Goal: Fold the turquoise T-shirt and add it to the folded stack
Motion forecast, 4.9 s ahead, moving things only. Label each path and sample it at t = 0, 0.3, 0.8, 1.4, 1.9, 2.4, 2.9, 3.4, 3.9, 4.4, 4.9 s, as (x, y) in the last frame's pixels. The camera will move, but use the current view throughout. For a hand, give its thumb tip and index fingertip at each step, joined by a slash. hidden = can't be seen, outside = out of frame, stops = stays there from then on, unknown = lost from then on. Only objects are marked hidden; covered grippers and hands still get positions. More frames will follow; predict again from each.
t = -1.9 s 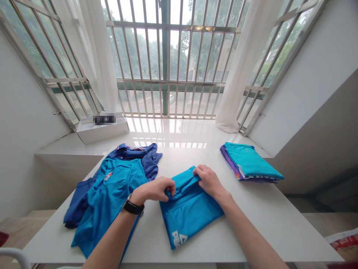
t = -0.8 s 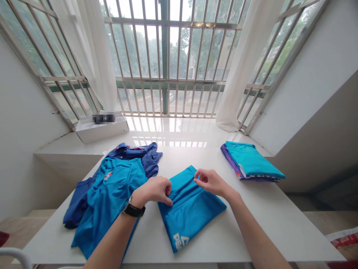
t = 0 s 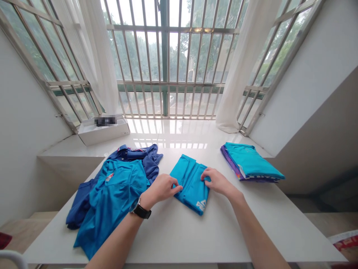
left hand: (183, 187)/(177, 190) (191, 198)/(184, 204) (194, 197)/(198, 196) (179, 182)/(174, 184) (178, 182)/(183, 178) (178, 181)/(182, 179) (178, 183)/(182, 179) (184, 186)/(183, 184) (187, 188)/(183, 185) (186, 192)/(180, 191) (187, 192)/(182, 198)

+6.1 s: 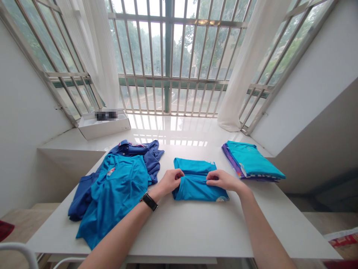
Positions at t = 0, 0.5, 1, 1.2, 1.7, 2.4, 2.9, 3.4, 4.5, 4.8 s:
turquoise T-shirt with white logo: (197, 179) (197, 179) (198, 179) (198, 179) (198, 178) (197, 178) (190, 176) (190, 176) (187, 177) (186, 177)
left hand: (184, 179)/(185, 179) (183, 175)/(185, 179) (186, 176)/(184, 181) (186, 177)/(184, 181) (185, 177)/(183, 180) (185, 177)/(183, 178) (177, 172)/(175, 173) (183, 173)/(182, 172) (210, 214)/(209, 195) (209, 217)/(213, 194)
right hand: (207, 183)/(209, 185) (206, 178)/(209, 182) (214, 178)/(214, 179) (215, 180)/(217, 182) (213, 178)/(216, 180) (213, 182)/(216, 183) (210, 190)/(210, 185) (206, 189)/(209, 182) (204, 185)/(209, 186) (204, 183)/(209, 185)

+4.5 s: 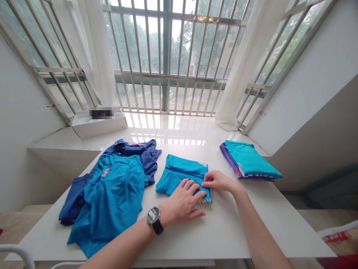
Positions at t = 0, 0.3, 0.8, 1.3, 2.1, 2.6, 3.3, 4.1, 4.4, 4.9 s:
left hand: (207, 215)/(207, 195) (207, 218)/(210, 195) (207, 219)/(212, 200) (208, 228)/(212, 209) (197, 198)/(192, 193) (183, 184)/(179, 183) (181, 183)/(180, 173) (182, 179)/(186, 174) (179, 185)/(174, 181) (175, 185)/(167, 185)
right hand: (201, 186)/(207, 187) (202, 184)/(206, 185) (202, 182)/(206, 184) (203, 171)/(208, 176) (207, 168)/(209, 170) (209, 169)/(215, 177) (201, 182)/(207, 185) (191, 182)/(191, 180) (195, 188)/(196, 182) (197, 190)/(200, 185)

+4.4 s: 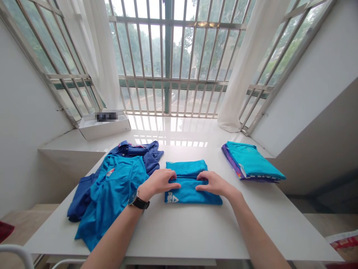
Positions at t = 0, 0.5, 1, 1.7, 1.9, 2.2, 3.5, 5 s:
left hand: (180, 185)/(175, 181) (176, 185)/(168, 185) (173, 178)/(166, 182) (171, 179)/(163, 183) (171, 179)/(163, 184) (170, 179)/(163, 185) (173, 179)/(168, 180) (176, 195)/(171, 192)
right hand: (196, 188)/(197, 182) (198, 190)/(200, 185) (201, 178)/(205, 180) (200, 180)/(204, 181) (200, 180)/(205, 181) (200, 178)/(204, 180) (202, 176)/(209, 182) (193, 176)/(199, 180)

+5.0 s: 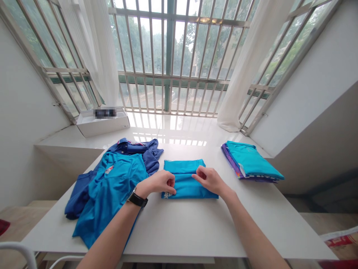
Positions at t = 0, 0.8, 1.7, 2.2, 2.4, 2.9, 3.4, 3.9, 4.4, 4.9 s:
turquoise T-shirt with white logo: (187, 179) (187, 179) (187, 179) (188, 179) (187, 179) (188, 179) (188, 179) (190, 185) (194, 195) (195, 196)
left hand: (176, 194)/(171, 191) (184, 185)/(179, 186) (177, 175)/(181, 174) (174, 172)/(173, 174) (166, 167)/(165, 171) (179, 176)/(178, 174) (178, 173)/(177, 175) (183, 182)/(177, 183) (191, 194)/(194, 189) (197, 202)/(199, 196)
right hand: (194, 175)/(200, 179) (192, 177)/(197, 181) (196, 172)/(195, 173) (198, 173)/(197, 176) (197, 175)/(197, 177) (200, 173)/(199, 175) (200, 175)/(199, 177) (202, 173)/(203, 175) (200, 173)/(196, 174) (198, 174)/(196, 174)

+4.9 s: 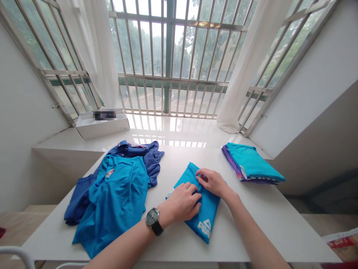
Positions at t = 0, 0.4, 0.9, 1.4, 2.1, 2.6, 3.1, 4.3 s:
turquoise T-shirt with white logo: (196, 200) (196, 192) stops
left hand: (199, 205)/(200, 199) (201, 202)/(201, 190) (200, 204)/(202, 190) (201, 204)/(201, 184) (177, 202)/(180, 183) (167, 195)/(170, 191) (165, 195)/(172, 195) (174, 202)/(175, 198)
right hand: (199, 176)/(197, 176) (200, 170)/(199, 171) (194, 160)/(197, 165) (195, 158)/(197, 164) (192, 159)/(192, 161) (190, 159)/(193, 163) stops

